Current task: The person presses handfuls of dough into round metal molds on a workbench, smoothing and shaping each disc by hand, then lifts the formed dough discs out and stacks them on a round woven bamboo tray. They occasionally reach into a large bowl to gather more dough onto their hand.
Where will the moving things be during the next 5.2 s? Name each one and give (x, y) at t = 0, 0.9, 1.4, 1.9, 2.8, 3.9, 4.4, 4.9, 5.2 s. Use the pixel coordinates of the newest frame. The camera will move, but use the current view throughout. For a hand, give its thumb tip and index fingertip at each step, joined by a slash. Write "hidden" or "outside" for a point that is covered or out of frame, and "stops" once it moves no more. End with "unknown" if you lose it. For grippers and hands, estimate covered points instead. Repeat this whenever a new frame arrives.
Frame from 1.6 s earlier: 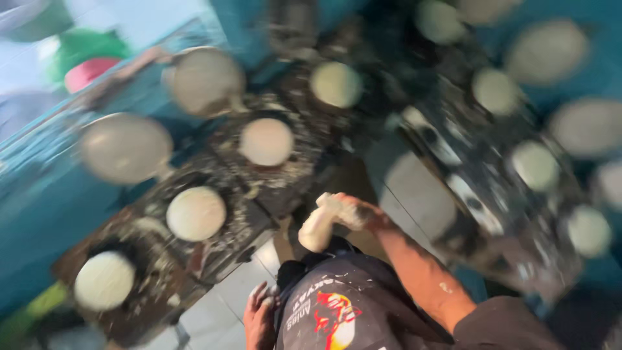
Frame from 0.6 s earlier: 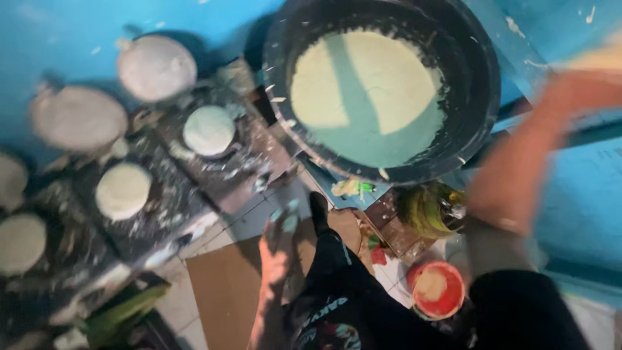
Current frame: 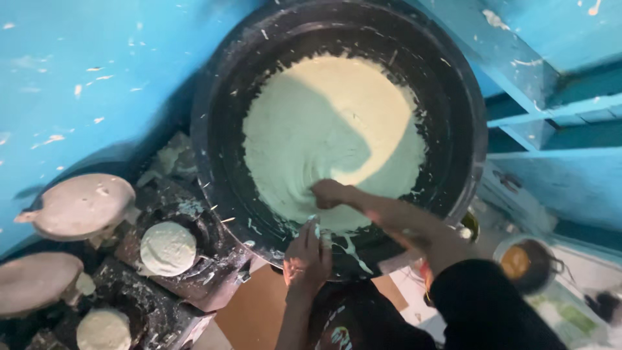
lump of sticky dough: (319, 190) (380, 204) (528, 120) (394, 153) (349, 230) (183, 235) (170, 260) (180, 195) (191, 201)
thin dough disc (growing stack): (168, 249) (168, 249) (168, 249) (164, 240) (205, 253) (98, 328) stops
left hand: (326, 237)/(316, 217) (333, 224)/(326, 209) (332, 225)/(329, 213) (175, 263)/(176, 245) (186, 269)/(164, 255) (142, 303)/(96, 305) (147, 315)/(98, 317) (144, 313)/(94, 314) (150, 307)/(101, 308)
right hand: (320, 201)/(320, 194) (380, 209)/(367, 207) (549, 182)/(541, 131) (399, 145)/(384, 148) (364, 213)/(342, 206) (188, 259)/(180, 245) (184, 272)/(175, 261) (183, 198)/(181, 188) (187, 188)/(183, 187)

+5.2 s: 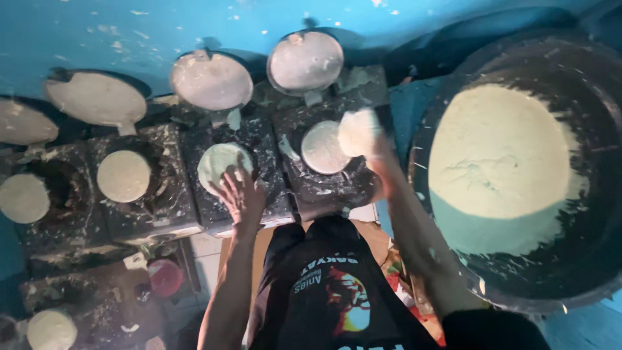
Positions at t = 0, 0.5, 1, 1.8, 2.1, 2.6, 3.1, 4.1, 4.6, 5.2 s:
lump of sticky dough: (358, 133) (340, 163) (230, 170) (246, 158) (257, 152) (276, 146) (272, 167) (141, 146) (160, 157) (179, 138)
thin dough disc (growing stack): (224, 168) (166, 164) (67, 188) (58, 189) (62, 185) (77, 178) (81, 174) outside outside outside
thin dough disc: (123, 176) (123, 176) hidden hidden hidden hidden hidden (42, 329) hidden hidden
left hand: (260, 183)/(234, 154) (171, 166)/(139, 156) (131, 188)/(113, 165) (166, 193)/(138, 163) (154, 183)/(118, 155) (165, 177)/(121, 157) (161, 175)/(108, 162) (54, 335)/(14, 328) (91, 347)/(60, 338) (70, 331)/(42, 326)
right hand: (367, 122)/(360, 118) (346, 144)/(324, 146) (214, 197)/(218, 182) (229, 169)/(237, 155) (261, 162)/(263, 146) (279, 141)/(270, 135) (270, 167)/(256, 166) (134, 160)/(146, 149) (153, 171)/(162, 149) (173, 156)/(175, 142)

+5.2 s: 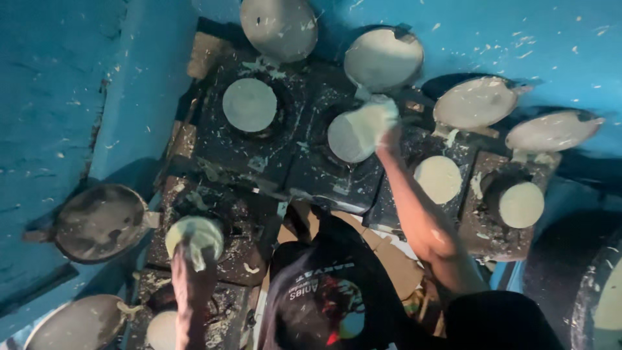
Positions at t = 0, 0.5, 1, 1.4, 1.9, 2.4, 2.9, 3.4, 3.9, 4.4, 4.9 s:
lump of sticky dough: (373, 122) (404, 115) (407, 142) (395, 166) (402, 182) (410, 181) (420, 185) (394, 188) (368, 174) (337, 180) (251, 207)
thin dough disc (growing stack): (194, 241) (229, 214) (229, 214) (229, 214) (229, 214) (229, 214) (229, 214) (229, 214) (184, 231) (162, 256) outside
left hand: (212, 251)/(191, 233) (262, 137)/(248, 101) (224, 105)/(203, 87) (199, 80)/(203, 84) (226, 73)/(222, 68) (251, 108)/(242, 71) (245, 108)/(237, 74) (240, 106)/(224, 70) (220, 224)/(174, 221) (229, 246)/(189, 235) (172, 291)/(141, 284)
right hand: (358, 134)/(363, 121) (401, 122)/(404, 107) (431, 136)/(415, 130) (415, 152)/(386, 151) (428, 171)/(397, 161) (427, 163)/(397, 159) (443, 173)/(415, 156) (410, 184)/(388, 168) (397, 155)/(373, 144) (343, 169)/(322, 162) (250, 216)/(235, 207)

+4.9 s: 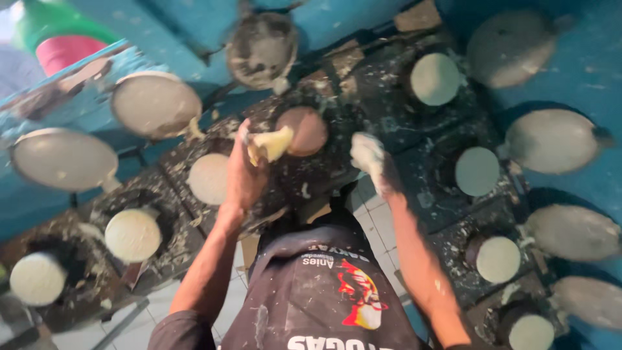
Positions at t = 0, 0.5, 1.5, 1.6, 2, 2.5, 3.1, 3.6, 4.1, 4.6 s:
lump of sticky dough: (367, 154) (301, 134) (338, 98) (362, 84) (361, 104) (248, 163) (228, 153) (222, 162) (223, 153) (267, 139)
thin dough disc (growing stack): (271, 144) (187, 183) (192, 183) (195, 182) (194, 178) (16, 230) (75, 265) (59, 276) (90, 258) (94, 254)
thin dough disc: (210, 179) hidden hidden hidden hidden (95, 191) hidden hidden hidden hidden
left hand: (263, 154)/(251, 126) (220, 197)/(204, 168) (230, 210)/(215, 171) (230, 212)/(218, 174) (224, 201)/(206, 174) (109, 217)/(54, 204) (154, 260)/(140, 237) (155, 249)/(124, 214) (148, 268)/(135, 239) (146, 258)/(133, 236)
right hand: (362, 159)/(352, 142) (289, 155)/(284, 137) (349, 90)/(334, 85) (370, 74)/(353, 71) (378, 88)/(362, 86) (246, 167)/(238, 164) (214, 167)/(215, 146) (203, 158)/(208, 142) (215, 145)/(205, 140) (273, 120)/(256, 121)

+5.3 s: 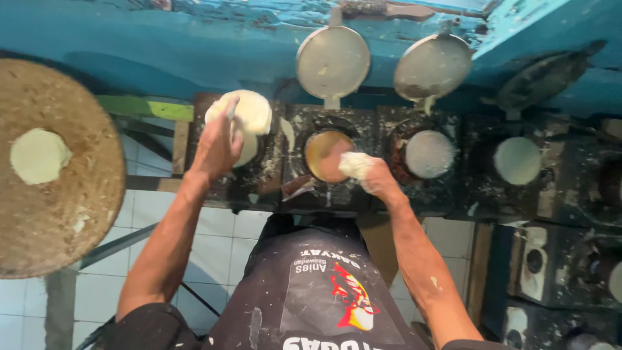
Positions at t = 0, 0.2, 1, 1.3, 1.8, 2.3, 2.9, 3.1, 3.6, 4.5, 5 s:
lump of sticky dough: (356, 165) (334, 145) (350, 149) (346, 154) (331, 151) (372, 158) (361, 233) (329, 216) (309, 214) (312, 249) (328, 257)
thin dough disc (growing stack): (242, 113) (231, 136) (232, 136) (231, 136) (231, 135) (230, 139) (235, 122) (162, 93) (22, 146) (39, 154) (39, 154)
thin dough disc: (245, 149) hidden hidden hidden hidden hidden (235, 122) (162, 93) hidden hidden hidden
left hand: (238, 134)/(234, 97) (227, 160)/(220, 128) (230, 161)/(223, 121) (248, 174)/(235, 136) (259, 162)/(235, 122) (259, 169)/(243, 132) (228, 131)/(210, 109) (138, 102)/(128, 88) outside (229, 136)/(221, 105) (251, 142)/(242, 99)
right hand: (361, 165)/(350, 157) (322, 162)/(320, 146) (336, 156)/(344, 133) (327, 160)/(337, 139) (314, 168)/(319, 144) (378, 152)/(374, 143) (391, 224)/(367, 213) (354, 209)/(327, 192) (330, 196)/(308, 190) (338, 246)/(320, 223) (345, 253)/(337, 232)

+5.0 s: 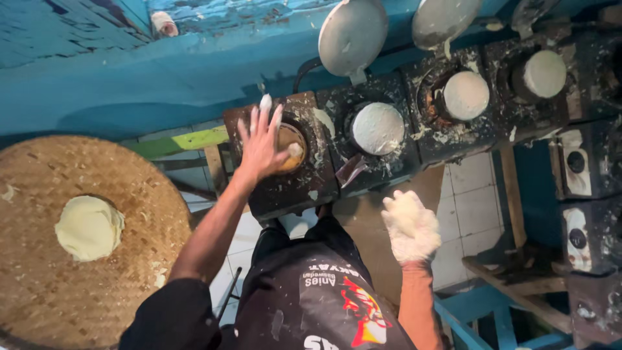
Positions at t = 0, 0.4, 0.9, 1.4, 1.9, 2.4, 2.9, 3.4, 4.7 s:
lump of sticky dough: (409, 222) (320, 161) (289, 136) (285, 132) (312, 132) (401, 261) outside outside outside
left hand: (290, 141)/(269, 102) (255, 218)/(237, 195) (225, 183)/(242, 170) (227, 171)/(245, 158) (227, 176)/(245, 164) (288, 240)/(291, 219) (457, 268)/(464, 257) (526, 294)/(521, 288) outside
right hand: (426, 212)/(408, 196) (311, 160)/(301, 155) (278, 144)/(278, 125) (266, 138)/(272, 118) (337, 107)/(321, 103) (440, 257)/(394, 241) outside outside outside

